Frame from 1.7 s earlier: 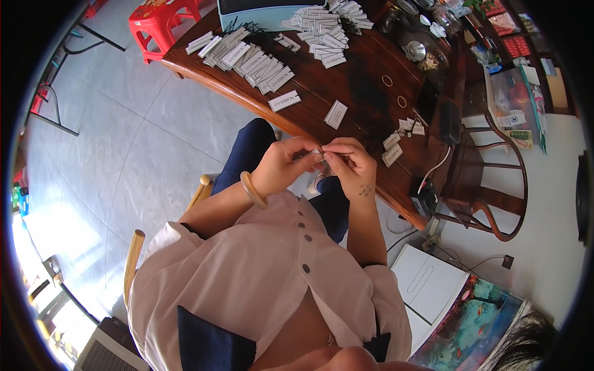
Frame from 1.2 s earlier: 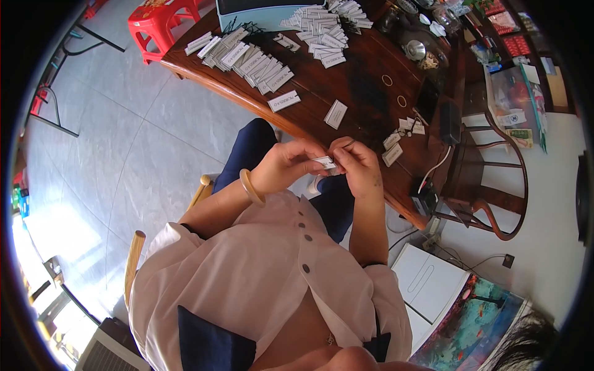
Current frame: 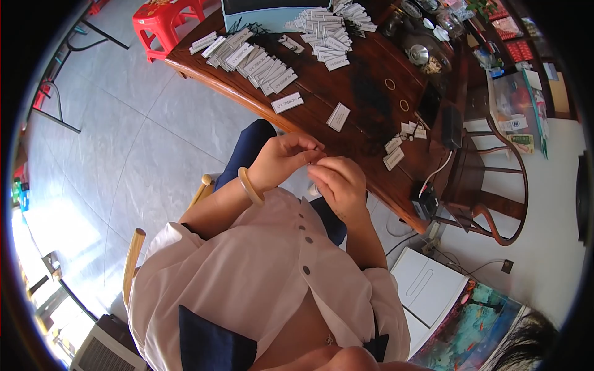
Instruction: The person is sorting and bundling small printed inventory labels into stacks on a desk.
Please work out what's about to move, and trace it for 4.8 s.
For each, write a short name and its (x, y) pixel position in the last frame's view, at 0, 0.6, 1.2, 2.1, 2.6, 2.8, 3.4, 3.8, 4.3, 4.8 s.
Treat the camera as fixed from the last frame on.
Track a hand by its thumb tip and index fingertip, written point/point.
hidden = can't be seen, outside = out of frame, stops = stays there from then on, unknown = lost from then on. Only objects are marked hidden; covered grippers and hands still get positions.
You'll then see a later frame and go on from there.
white printed label with black cord: (316, 161) (323, 163) (322, 163) (325, 164) (320, 165) (320, 166) (304, 120) (293, 89) (289, 92) (289, 92)
white printed label: hidden hidden hidden hidden hidden hidden hidden (345, 117) (311, 148) (308, 150)
left hand: (313, 152)/(316, 150) (315, 159)/(318, 157) (314, 152)/(324, 152) (322, 161)/(328, 155) (318, 160)/(323, 158) (321, 162)/(324, 161) (312, 103)/(313, 96) (298, 117)/(304, 109) (316, 143)/(323, 147) (313, 144)/(320, 146)
right hand: (313, 174)/(315, 168) (315, 170)/(327, 155) (333, 151)/(336, 146) (330, 160)/(333, 146) (341, 151)/(340, 148) (329, 157)/(329, 154) (336, 131)/(353, 108) (338, 131)/(355, 107) (356, 155)/(367, 141) (386, 166)/(407, 151)

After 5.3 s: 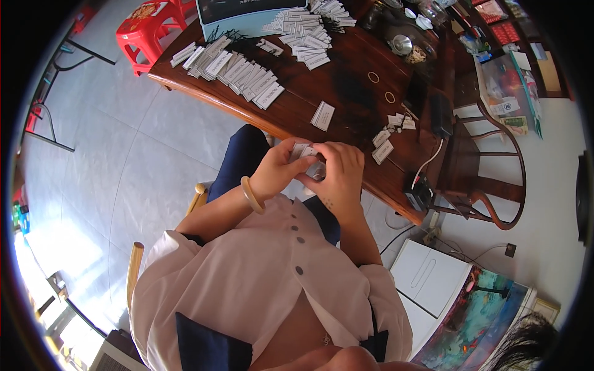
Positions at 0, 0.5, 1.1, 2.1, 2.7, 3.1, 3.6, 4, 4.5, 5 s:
white printed label: (303, 153) (300, 155) (296, 153) (281, 141) (274, 135) (273, 136) (278, 138) (287, 138) (294, 143) (298, 144)
thin black cord: hidden hidden hidden hidden hidden (326, 147) (313, 147) (304, 148) stops
left hand: (311, 157)/(312, 145) (305, 159)/(307, 154) (302, 150)/(308, 157) (287, 144)/(291, 143) (289, 143)/(285, 134) (295, 146)/(282, 129) (298, 150)/(288, 139) (296, 144)/(296, 140) (295, 149)/(300, 145) (296, 151)/(301, 138)
right hand: (303, 174)/(318, 145) (307, 168)/(312, 147) (300, 168)/(303, 137) (378, 113)/(377, 112) (390, 120)/(390, 116) (333, 149)/(334, 144) (304, 161)/(302, 139) (308, 148)/(310, 147) (304, 144)/(305, 148) (302, 145)/(305, 149)

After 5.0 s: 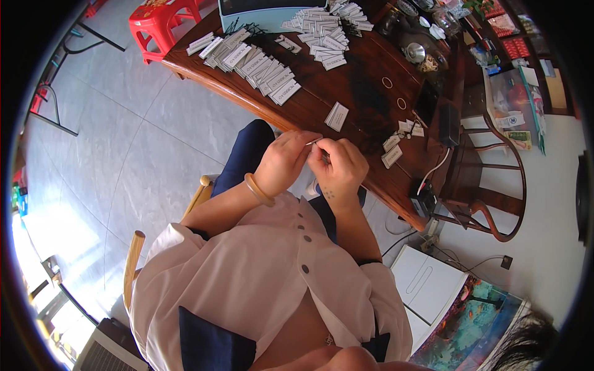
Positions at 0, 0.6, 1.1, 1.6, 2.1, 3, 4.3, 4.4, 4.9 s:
white printed label: (313, 142) (315, 146) (308, 143) (312, 147) (309, 151) (310, 157) (313, 151) stops
thin black cord: (316, 142) (318, 146) (320, 143) (322, 140) (325, 149) (322, 157) (320, 146) (326, 143) (350, 135)
left hand: (309, 149)/(316, 136) (310, 152)/(318, 141) (308, 154)/(315, 155) (312, 156)/(322, 145) (311, 153)/(313, 156) (314, 160)/(315, 162) (312, 154)/(314, 153) stops
right hand: (317, 144)/(320, 147) (326, 144)/(331, 135) (319, 154)/(316, 146) (324, 141)/(329, 136) (324, 152)/(328, 139) (324, 158)/(323, 154) (323, 150)/(322, 142) (321, 150)/(319, 143) (338, 139)/(337, 137)

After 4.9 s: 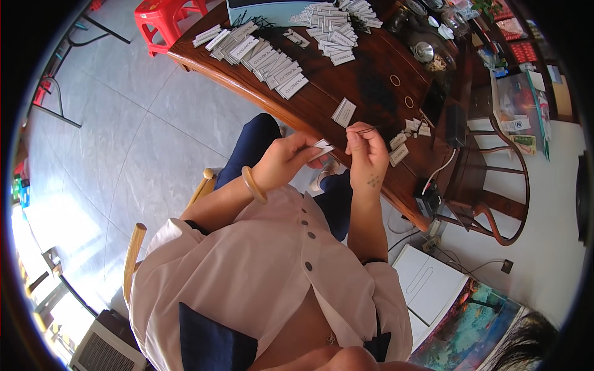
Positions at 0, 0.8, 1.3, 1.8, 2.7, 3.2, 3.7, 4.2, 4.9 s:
white printed label: (321, 148) (320, 150) (325, 153) (323, 154) (320, 155) (324, 155) (322, 153) (324, 162) (320, 164)
thin black cord: (357, 132) (353, 145) (342, 154) hidden hidden (335, 144) (334, 144) (336, 159) hidden
left hand: (315, 151)/(320, 148) (313, 152)/(316, 150) (316, 155)/(325, 139) (316, 146)/(321, 144) (316, 149)/(321, 148) (318, 149)/(327, 146) (322, 151)/(326, 148) (321, 151)/(329, 153) (321, 157)/(326, 162)
right hand: (345, 135)/(345, 133) (346, 144)/(342, 146) (324, 156)/(325, 149) (314, 169)/(317, 163) (322, 154)/(330, 150) (342, 138)/(347, 135) (342, 139)/(347, 136) (345, 141)/(346, 133) (326, 159)/(328, 150)

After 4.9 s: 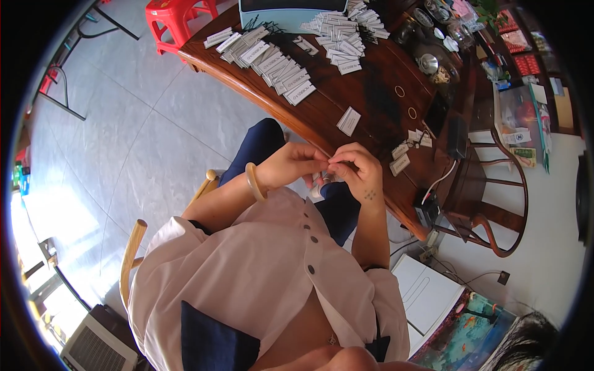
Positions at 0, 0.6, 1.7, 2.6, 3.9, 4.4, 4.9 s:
white printed label: (324, 171) (311, 150) (306, 107) stops
white printed label: hidden hidden (341, 139) (319, 157) (320, 151) (319, 157) (324, 154)
small white tag: hidden hidden hidden (399, 163) (363, 160) (331, 164) hidden
left hand: (325, 164)/(329, 169) (314, 155)/(319, 148) (330, 138)/(335, 130) (322, 147)/(327, 151) (333, 159)/(333, 148) (331, 170)/(328, 156) (329, 159)/(334, 160)
right hand: (330, 166)/(332, 158) (335, 148)/(338, 138) (333, 152)/(354, 128) (392, 172)/(411, 156) (357, 174)/(380, 150) (337, 169)/(342, 159) (320, 176)/(333, 147)

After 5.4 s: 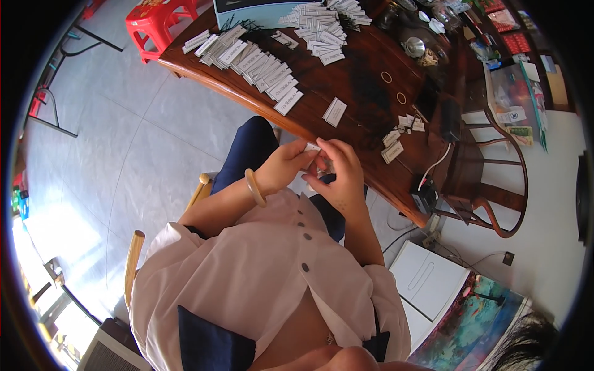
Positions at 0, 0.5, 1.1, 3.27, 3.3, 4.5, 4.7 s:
white printed label: (312, 148) (325, 160) (316, 139) (312, 130) (312, 130) (311, 147) (312, 144)
left hand: (314, 152)/(322, 158) (313, 163)/(321, 162) (306, 151)/(316, 149) (308, 137)/(306, 122) (308, 138)/(306, 123) (308, 152)/(312, 143) (309, 150)/(310, 141)
right hand: (311, 169)/(321, 142) (331, 161)/(335, 157) (378, 115)/(379, 112) (324, 133)/(327, 135) (324, 133)/(326, 135) (324, 139)/(320, 135) (329, 134)/(330, 128)

